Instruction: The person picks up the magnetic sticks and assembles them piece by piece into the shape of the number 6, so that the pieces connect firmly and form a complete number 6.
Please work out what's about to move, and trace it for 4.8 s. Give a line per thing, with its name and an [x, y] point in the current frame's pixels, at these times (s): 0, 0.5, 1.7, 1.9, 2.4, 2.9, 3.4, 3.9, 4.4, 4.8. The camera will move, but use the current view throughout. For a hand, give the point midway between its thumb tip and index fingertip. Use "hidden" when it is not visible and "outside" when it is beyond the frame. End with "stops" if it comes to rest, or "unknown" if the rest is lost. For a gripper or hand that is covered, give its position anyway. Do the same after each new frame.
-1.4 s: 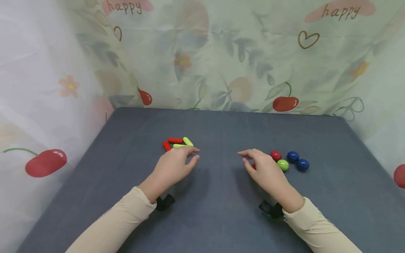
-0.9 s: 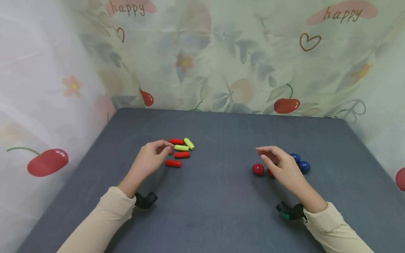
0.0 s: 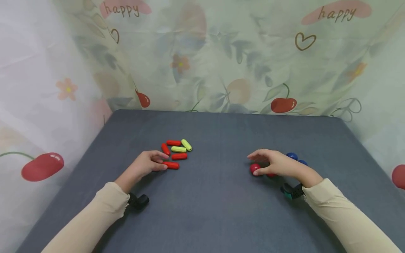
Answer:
red magnetic stick: [171, 165] [170, 165] [171, 165] [171, 165] [171, 166] [172, 168] [198, 155] [216, 151] [218, 157] [219, 157]
left hand: [170, 161] [172, 163] [174, 164] [174, 164] [174, 164] [175, 166] [198, 154] [213, 151] [215, 156] [215, 156]

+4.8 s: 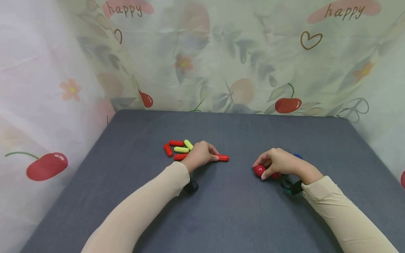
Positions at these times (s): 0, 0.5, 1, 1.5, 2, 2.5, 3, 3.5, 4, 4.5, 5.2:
red magnetic ball: [260, 171] [260, 171] [257, 166] [243, 159] [234, 159] stops
right hand: [255, 171] [255, 171] [252, 166] [238, 156] [231, 157] [230, 158] [230, 158] [231, 158] [234, 153] [261, 153] [266, 170]

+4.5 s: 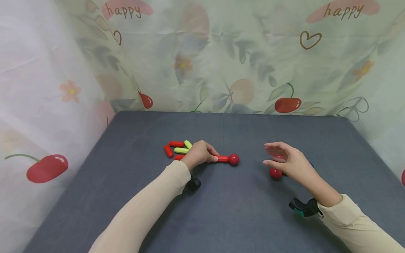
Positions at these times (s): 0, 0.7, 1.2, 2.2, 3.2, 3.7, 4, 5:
red magnetic ball: [276, 173] [273, 175] [267, 179] [244, 171] [219, 177] stops
right hand: [261, 153] [267, 170] [262, 176] [240, 169] [217, 176] [217, 176] [217, 176] [225, 157]

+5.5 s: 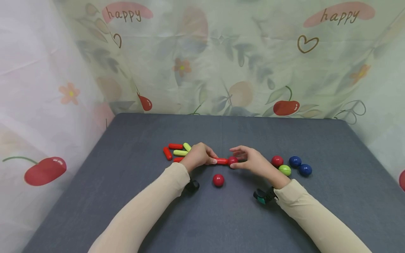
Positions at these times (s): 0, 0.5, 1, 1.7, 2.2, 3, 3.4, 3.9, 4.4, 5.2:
red magnetic ball: [218, 181] [218, 181] [218, 181] [218, 181] [218, 181] [218, 180] [210, 170] [206, 162] stops
left hand: [217, 159] [217, 160] [217, 160] [215, 157] [218, 163] [221, 178] [212, 167] [208, 160] stops

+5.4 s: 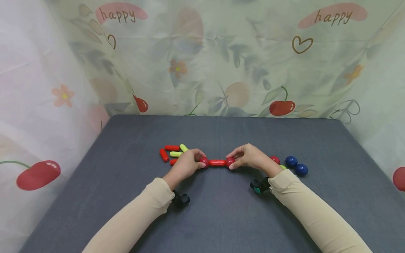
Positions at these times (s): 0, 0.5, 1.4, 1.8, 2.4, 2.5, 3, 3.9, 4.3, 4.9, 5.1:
red magnetic stick: [164, 155] [164, 155] [164, 155] [164, 155] [164, 155] [164, 155] [164, 155] [165, 156] [164, 153] [180, 156] [191, 167]
left hand: [206, 160] [206, 160] [206, 160] [206, 160] [200, 153] [194, 149] [165, 144] [167, 151] [166, 148] [182, 151] [191, 162]

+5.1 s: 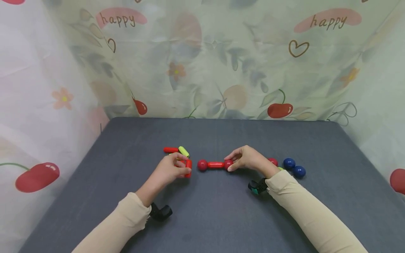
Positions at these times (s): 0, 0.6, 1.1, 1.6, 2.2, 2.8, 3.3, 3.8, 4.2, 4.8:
red magnetic stick: [189, 169] [201, 180] stops
left hand: [190, 163] [201, 176] [202, 173] stops
right hand: [226, 163] [225, 164] [226, 163] [226, 163] [226, 163] [225, 164] [225, 163] [237, 150] [264, 146] [273, 164]

